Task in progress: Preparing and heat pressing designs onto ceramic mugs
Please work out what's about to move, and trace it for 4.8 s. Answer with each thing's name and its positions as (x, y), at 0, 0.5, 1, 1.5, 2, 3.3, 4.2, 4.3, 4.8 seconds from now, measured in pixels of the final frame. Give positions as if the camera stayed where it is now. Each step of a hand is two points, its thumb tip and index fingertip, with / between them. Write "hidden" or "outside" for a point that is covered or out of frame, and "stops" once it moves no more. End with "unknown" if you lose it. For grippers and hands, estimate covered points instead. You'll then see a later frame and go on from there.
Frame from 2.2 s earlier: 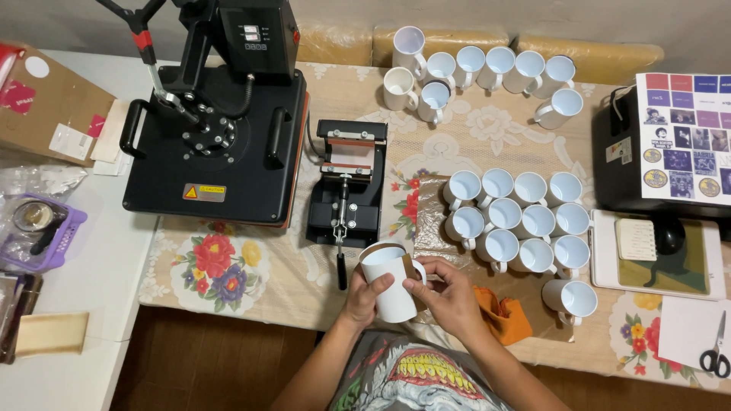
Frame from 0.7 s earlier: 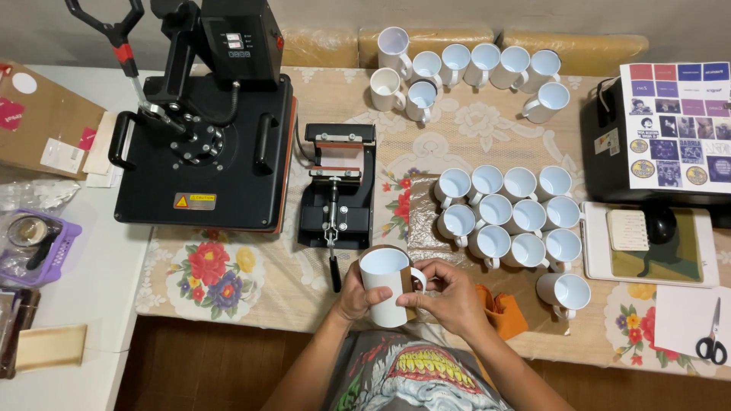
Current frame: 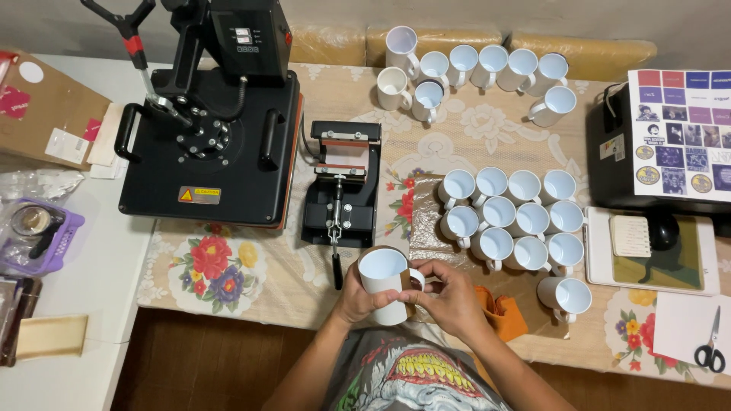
white mug with brown wrap: (387, 284) (387, 257) (389, 263) (371, 237) (394, 166) (377, 157) stops
left hand: (396, 293)/(392, 254) (334, 221)/(318, 188) (291, 93)/(256, 56) (281, 101)/(257, 71) (317, 285)/(316, 271) (343, 277)/(336, 279) stops
right hand: (401, 295)/(417, 285) (397, 273)/(414, 266) (391, 280)/(407, 278) (373, 255)/(389, 254) (401, 176)/(406, 167) (387, 165)/(384, 162) stops

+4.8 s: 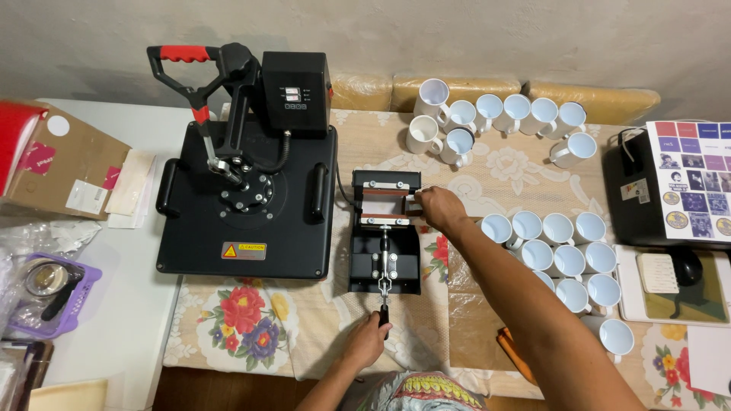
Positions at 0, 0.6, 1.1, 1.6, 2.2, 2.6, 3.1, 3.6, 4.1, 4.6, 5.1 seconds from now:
white mug with brown wrap: (416, 202) (415, 203) (415, 203) (414, 203) (414, 204) (411, 203) (398, 203) (378, 204) (385, 205) stops
orange cloth: (512, 354) (512, 354) (512, 354) (512, 354) (512, 354) (512, 354) (512, 354) (512, 354) (512, 354) (512, 354) (548, 361)
black-handled mug press lever: (384, 320) (384, 319) (384, 319) (384, 320) (384, 320) (384, 319) (384, 320) (384, 320) (383, 338) (390, 254) (389, 223)
left hand: (391, 325)/(381, 326) (391, 325)/(382, 328) (391, 325)/(382, 328) (390, 325)/(381, 327) (391, 326)/(381, 327) (390, 325)/(381, 329) (390, 326)/(381, 327) (389, 327)/(382, 328) (406, 361)/(380, 323) (399, 263)/(383, 242) (396, 220)/(380, 210)
right hand: (430, 209)/(423, 207) (428, 211)/(423, 208) (426, 212)/(422, 208) (429, 211)/(424, 208) (428, 212)/(423, 208) (430, 207)/(418, 205) (408, 205)/(401, 201) (371, 212)/(372, 199) (394, 209)/(400, 195) (501, 321)/(503, 317) (535, 337)/(556, 341)

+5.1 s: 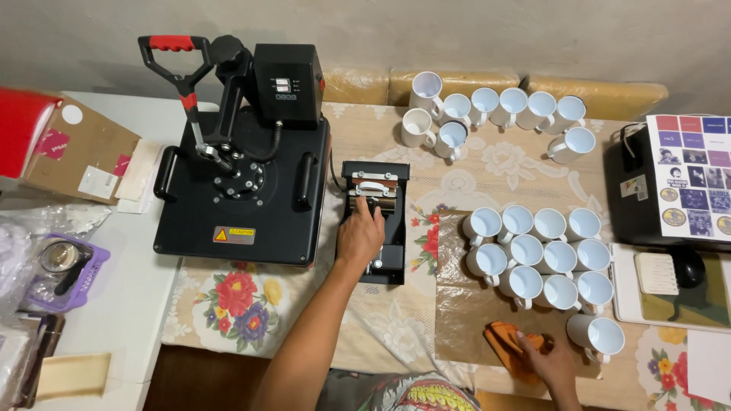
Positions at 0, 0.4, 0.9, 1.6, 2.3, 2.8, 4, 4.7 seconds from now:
orange cloth: (511, 348) (514, 352) (482, 347) (406, 351) (386, 266) (388, 270) (379, 262) (379, 262)
left hand: (378, 209)/(363, 199) (375, 208)/(365, 199) (375, 202)/(370, 204) (378, 202)/(375, 207) stops
right hand: (518, 331)/(542, 336) (516, 353)/(537, 336) (480, 360)/(501, 360) (410, 351)/(406, 318) (376, 289)/(395, 239) (381, 272)/(385, 243) (385, 272)/(386, 252) (385, 271)/(386, 252)

